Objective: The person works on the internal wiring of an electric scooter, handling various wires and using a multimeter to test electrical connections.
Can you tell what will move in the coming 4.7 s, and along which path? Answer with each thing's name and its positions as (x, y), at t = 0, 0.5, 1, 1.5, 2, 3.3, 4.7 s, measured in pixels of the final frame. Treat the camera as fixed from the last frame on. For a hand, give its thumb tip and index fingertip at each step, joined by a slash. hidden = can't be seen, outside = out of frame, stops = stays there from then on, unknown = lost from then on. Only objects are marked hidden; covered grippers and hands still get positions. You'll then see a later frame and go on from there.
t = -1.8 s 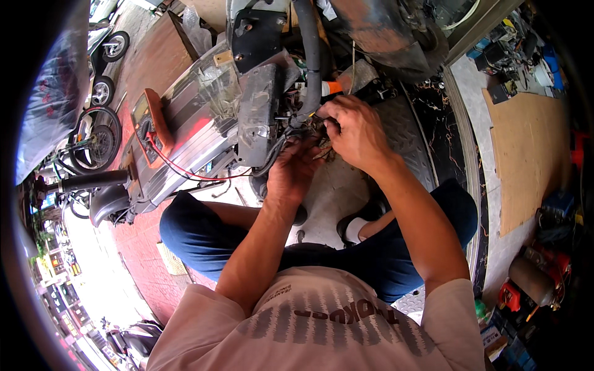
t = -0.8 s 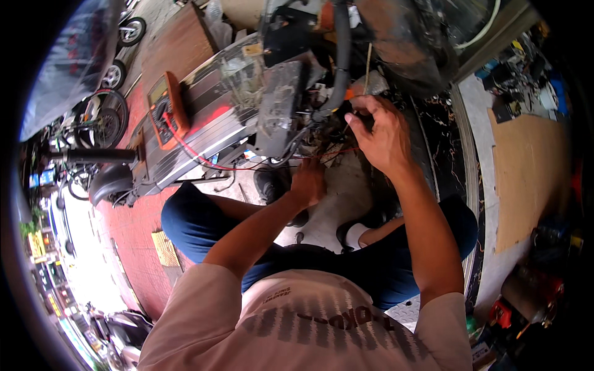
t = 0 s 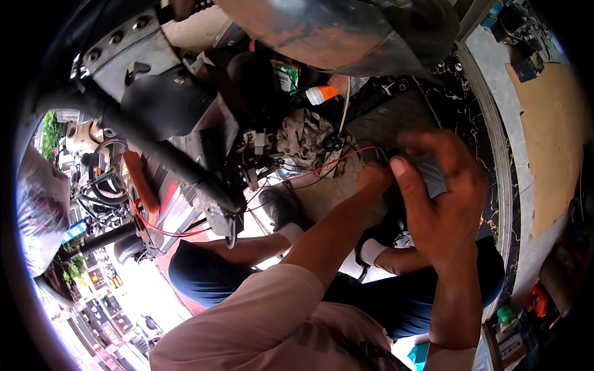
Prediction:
red multimeter probe: hidden hidden (365, 188) (326, 238) (335, 156) (327, 168) (317, 173)
black multimeter probe: hidden hidden (360, 192) (323, 236) (325, 166) (301, 181) (298, 182)
bundle of scooter wires with connectors: (252, 167) (252, 167) (252, 167) (252, 167) (252, 167) (262, 174) (265, 171)
left hand: (389, 165)/(376, 167) (391, 168)/(383, 169) (353, 167)/(362, 170) (321, 200)/(328, 215) (290, 196)/(308, 192) (267, 177)/(270, 163) (272, 175)/(272, 161)
right hand: (403, 161)/(412, 141) (399, 158)/(410, 140) (446, 128)/(441, 110) (337, 243)/(319, 227) (332, 177)/(334, 169) (311, 184)/(314, 168) (300, 184)/(306, 174)

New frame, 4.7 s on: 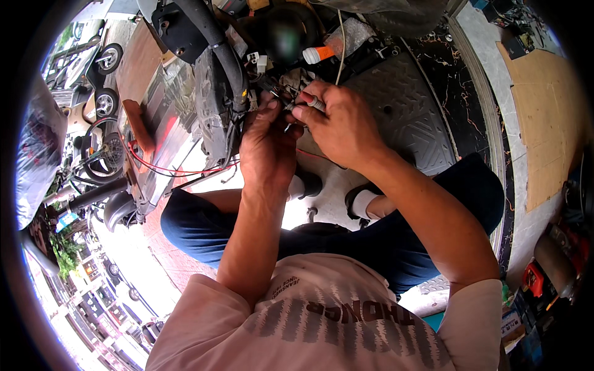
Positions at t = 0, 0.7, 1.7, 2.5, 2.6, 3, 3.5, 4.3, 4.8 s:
red multimeter probe: (315, 102) (310, 97) (294, 105) (308, 112) (312, 109) (329, 108) (315, 108) (322, 101) (329, 99)
black multimeter probe: (296, 110) (302, 121) (292, 117) (328, 131) (334, 129) (339, 131) (335, 132) (325, 134) (329, 129)
bundle of scooter wires with connectors: (266, 96) (266, 95) (270, 96) (306, 105) (312, 102) (321, 100) (314, 102) (298, 98) (308, 95)
left hand: (272, 104)/(272, 93) (272, 106)/(270, 96) (270, 105)/(269, 96) (300, 104)/(304, 101) (307, 103)/(309, 101) (316, 103)/(318, 101) (309, 110)/(311, 102) (291, 100)/(293, 97) (298, 96)/(301, 94)
right hand: (298, 111)/(304, 104) (311, 97)/(314, 88) (292, 107)/(290, 92) (299, 105)/(291, 96) (302, 106)/(292, 96) (319, 109)/(312, 96) (306, 109)/(303, 96) (309, 104)/(317, 95) (312, 105)/(319, 101)

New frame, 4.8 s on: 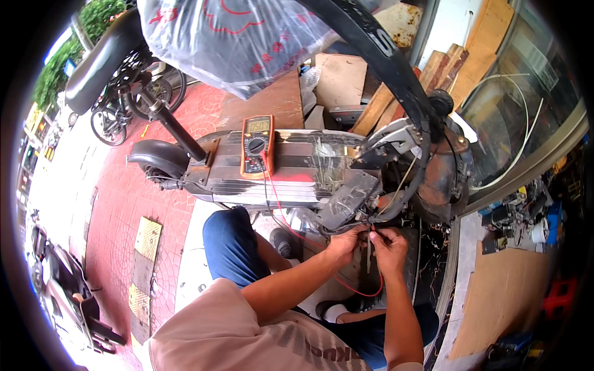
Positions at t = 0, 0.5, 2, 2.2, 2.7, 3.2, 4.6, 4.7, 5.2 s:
left hand: (365, 224)/(367, 224) (366, 226)/(369, 224) (361, 223)/(363, 223) (361, 223)/(362, 223) (359, 223)/(361, 222) (354, 229)/(358, 224) (352, 241)/(350, 238) (351, 241)/(347, 242) (351, 237)/(346, 244)

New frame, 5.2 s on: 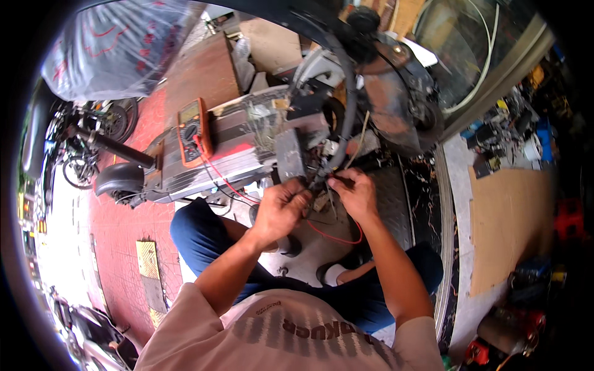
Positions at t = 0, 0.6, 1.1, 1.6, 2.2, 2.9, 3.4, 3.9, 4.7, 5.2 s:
red multimeter probe: (342, 182) (337, 180) (338, 176) (335, 177) (343, 182) (349, 190) (353, 188) (352, 188) (354, 194) (353, 197)
bundle of scooter wires with connectors: (314, 185) (310, 185) (311, 175) (306, 173) (306, 173) (311, 184) (312, 184) (312, 183) (317, 187) (320, 189)
left hand: (308, 194)/(306, 204) (323, 210)/(325, 213) (314, 181)/(324, 173) (301, 180)/(314, 172) (304, 183)/(314, 175) (310, 190)/(318, 182) (312, 189)/(320, 184) (314, 188)/(320, 184) (322, 196)/(322, 187) (328, 194)/(329, 189)
right hand: (334, 181)/(339, 176) (328, 180)/(333, 177) (328, 179)/(332, 176) (326, 180)/(329, 177) (339, 175)/(339, 174) (335, 198)/(340, 195) (336, 190)/(341, 190) (335, 188)/(338, 188) (342, 193)/(348, 193) (341, 194)/(346, 194)

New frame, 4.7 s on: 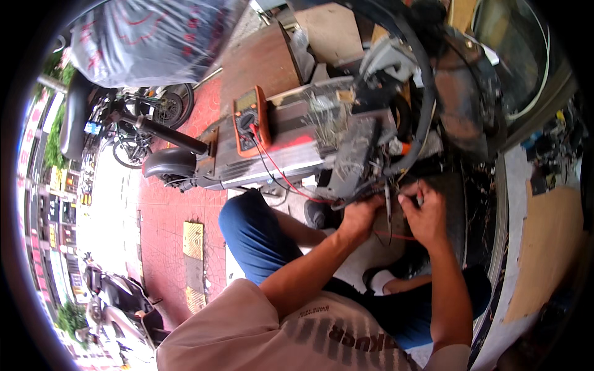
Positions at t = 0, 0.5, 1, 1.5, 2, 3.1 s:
red multimeter probe: (417, 199) (415, 203) (415, 202) (411, 199) (408, 202) (394, 178)
right hand: (404, 197)/(410, 198) (403, 199)/(409, 199) (402, 199)/(407, 197) (400, 196)/(404, 196) (397, 198)/(406, 195) (385, 178)/(396, 179)

